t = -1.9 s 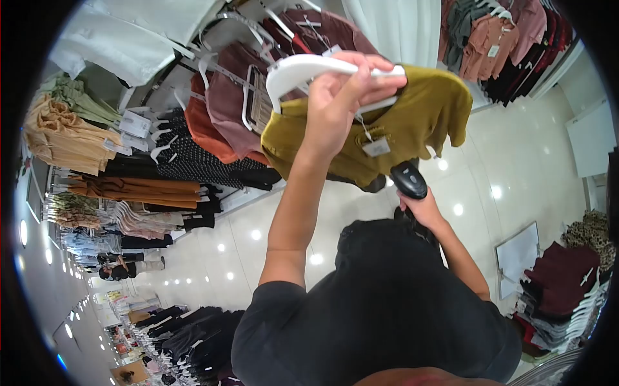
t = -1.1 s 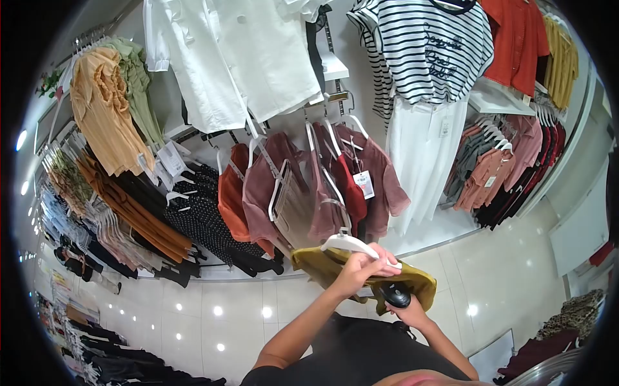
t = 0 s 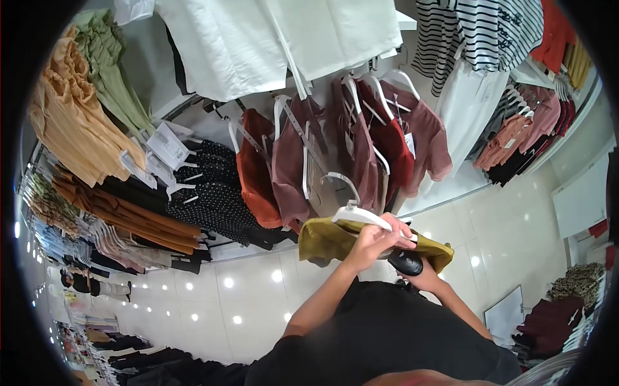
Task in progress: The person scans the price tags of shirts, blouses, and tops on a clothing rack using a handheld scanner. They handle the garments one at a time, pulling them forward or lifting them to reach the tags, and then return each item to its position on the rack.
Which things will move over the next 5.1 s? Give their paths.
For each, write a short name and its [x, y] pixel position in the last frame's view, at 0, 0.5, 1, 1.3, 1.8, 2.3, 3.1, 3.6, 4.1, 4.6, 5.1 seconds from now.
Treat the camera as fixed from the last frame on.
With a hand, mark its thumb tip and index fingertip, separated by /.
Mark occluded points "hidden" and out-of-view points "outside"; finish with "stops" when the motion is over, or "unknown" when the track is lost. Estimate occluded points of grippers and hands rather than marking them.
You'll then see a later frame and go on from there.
black handheld barcode scanner: [406, 262] [410, 235] [413, 210] [418, 197] [423, 193] [401, 190] [332, 192] [336, 178] [329, 178] [312, 195] [312, 184]
mustard yellow top on a hanger: [360, 245] [357, 214] [349, 144] [344, 138] [349, 141] [347, 157] [312, 142] stops
dusty pink top on a hanger: [295, 164] [295, 164] [295, 164] [295, 164] [295, 164] [295, 164] [279, 176] [283, 167] [289, 158] [302, 152] [284, 152]
left hand: [396, 231]/[398, 232] [353, 173]/[350, 195] [311, 100]/[308, 121] [304, 90]/[305, 112] [306, 89]/[310, 111] [317, 116]/[320, 120] [295, 189]/[294, 187] [315, 194]/[301, 184] [309, 188]/[309, 182] [305, 172]/[303, 173] [285, 184]/[293, 181]
right hand: [397, 275]/[398, 261] [395, 283]/[396, 263] [415, 220]/[414, 217] [421, 208]/[420, 203] [426, 204]/[423, 197] [397, 200]/[396, 194] [326, 205]/[326, 196] [328, 192]/[323, 187] [321, 193]/[319, 188] [306, 210]/[305, 204] [304, 197]/[303, 195]

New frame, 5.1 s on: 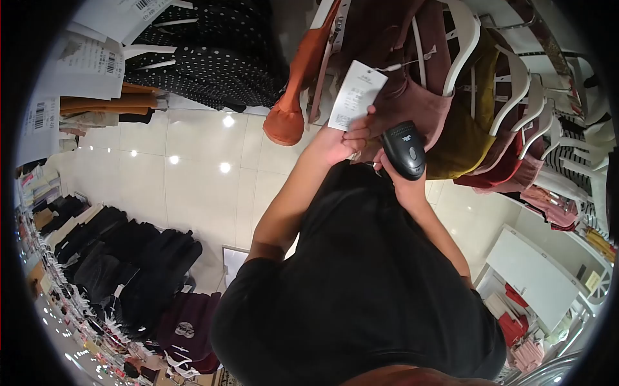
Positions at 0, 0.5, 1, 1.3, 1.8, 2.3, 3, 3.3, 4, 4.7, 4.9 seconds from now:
black handheld barcode scanner: [404, 151] [401, 148] [394, 161] [407, 179] [445, 193] [488, 200] [484, 198] [481, 196] [480, 184] [476, 192] [479, 201]
dusty pink top on a hanger: [406, 82] [403, 87] [409, 92] [412, 97] [406, 101] stops
dusty pink top on a hanger: [522, 174] [522, 174] [522, 174] [522, 174] [522, 174] [522, 174] [485, 147] [490, 152] [500, 159] [510, 162] [513, 165]
left hand: [354, 105]/[371, 112] [351, 105]/[351, 108] [356, 124]/[348, 139] [369, 137]/[370, 143] [375, 154]/[375, 166] [489, 182]/[490, 176] [471, 133]/[467, 114] [474, 140]/[473, 134] [462, 166]/[458, 164] [464, 175]/[460, 179] [467, 181]/[460, 188]
right hand: [381, 159]/[380, 152] [379, 159]/[379, 153] [381, 176]/[382, 170] [399, 199]/[401, 186] [436, 208]/[438, 196] [479, 207]/[484, 198] [479, 207]/[479, 198] [476, 206]/[477, 196] [473, 190]/[476, 184] [468, 201]/[468, 192] [472, 208]/[472, 203]

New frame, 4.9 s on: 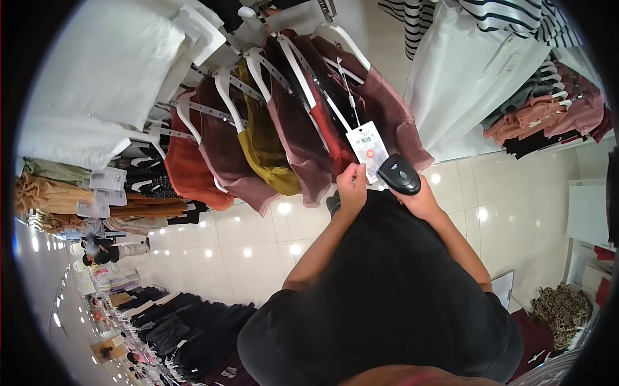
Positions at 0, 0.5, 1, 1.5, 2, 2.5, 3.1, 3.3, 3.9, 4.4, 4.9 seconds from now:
black handheld barcode scanner: [399, 175] [375, 181] [325, 220] [310, 223] [340, 181] [357, 165] [388, 171] [379, 161] [359, 165] [344, 175] [321, 187]
dusty pink top on a hanger: [384, 106] [397, 97] stops
red top on a hanger: [327, 121] [327, 121] [327, 121] [333, 118] [349, 99] [349, 96] [348, 93] [345, 95] [355, 99] [361, 101] [356, 107]
dusty pink top on a hanger: [300, 140] [300, 140] [300, 140] [300, 140] [300, 140] [300, 140] [300, 140] [300, 140] [300, 140] [300, 140] [300, 125]
left hand: [362, 164]/[364, 176] [374, 229]/[375, 199] [332, 242]/[333, 235] [317, 244]/[313, 229] [355, 198]/[347, 188] [373, 178]/[362, 168] [397, 186]/[386, 175] [396, 176]/[381, 167] [370, 182]/[360, 170] [344, 194]/[339, 174] [324, 205]/[324, 192]
right hand: [392, 188]/[393, 183] [363, 193]/[364, 194] [322, 243]/[322, 229] [329, 128]/[328, 118] [321, 108]/[325, 107] [345, 98]/[343, 107] [342, 99]/[339, 109] [335, 102]/[338, 117] [327, 116]/[330, 117] [329, 109]/[331, 109] [302, 145]/[312, 120]

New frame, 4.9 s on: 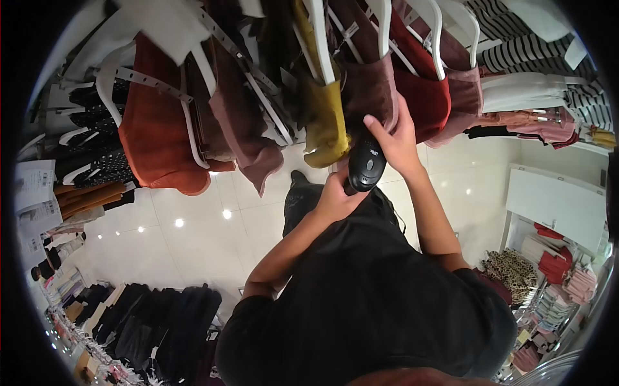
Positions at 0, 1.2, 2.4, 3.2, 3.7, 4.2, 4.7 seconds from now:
black handheld barcode scanner: [366, 165] [371, 118] [380, 150] [355, 193] [348, 244] [311, 275] [205, 284]
dusty pink top on a hanger: [372, 92] [402, 86] [360, 144] stops
left hand: [371, 186]/[368, 171] [391, 136]/[385, 135] [401, 176]/[375, 153] [346, 223]/[344, 206] [356, 266]/[351, 253] [324, 289]/[315, 279] [220, 299]/[210, 291]
right hand: [368, 117]/[381, 88] [418, 113]/[418, 95] [382, 183]/[373, 165] [351, 217]/[348, 207] [349, 264]/[346, 251] [320, 290]/[313, 278] [222, 296]/[213, 284]

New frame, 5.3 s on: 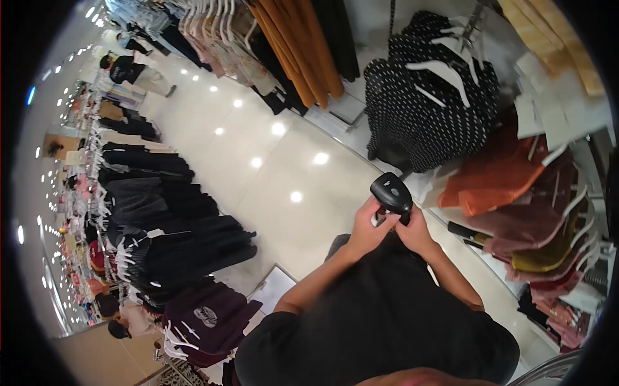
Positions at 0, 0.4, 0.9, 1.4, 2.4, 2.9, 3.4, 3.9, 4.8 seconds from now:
black handheld barcode scanner: [392, 195] [381, 137] [368, 101] [329, 97] [252, 176] [212, 122] [189, 91] [198, 54] [191, 25]
left hand: [395, 216]/[395, 201] [386, 159]/[385, 145] [362, 111]/[366, 102] [315, 101]/[322, 97] [238, 189]/[246, 181] [201, 133]/[208, 126] [182, 99]/[186, 94] [193, 61]/[196, 58] [200, 36]/[203, 33]
right hand: [391, 216]/[390, 199] [384, 161]/[381, 146] [366, 123]/[367, 113] [321, 117]/[328, 110] [244, 190]/[253, 182] [208, 137]/[215, 130] [185, 103]/[190, 96] [194, 62]/[198, 55] [188, 34]/[188, 23]

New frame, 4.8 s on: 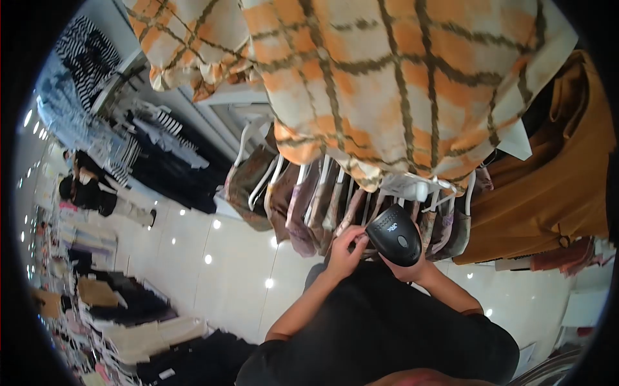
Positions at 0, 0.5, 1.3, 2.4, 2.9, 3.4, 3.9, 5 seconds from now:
black handheld barcode scanner: [394, 235] [428, 230] [465, 230] [477, 333] [424, 348] [358, 363] [353, 306] [270, 232]
left hand: [365, 239]/[367, 231] [349, 255]/[355, 248] [353, 272]/[357, 265] [434, 347]/[437, 343] [372, 372]/[376, 368] [315, 375]/[319, 372] [323, 347]/[326, 343] [240, 202]/[239, 194]
right hand: [380, 253]/[387, 232] [403, 247]/[418, 231] [442, 244]/[445, 240] [461, 344]/[461, 341] [408, 360]/[409, 358] [343, 373]/[346, 370] [341, 323]/[342, 319] [259, 249]/[266, 233]

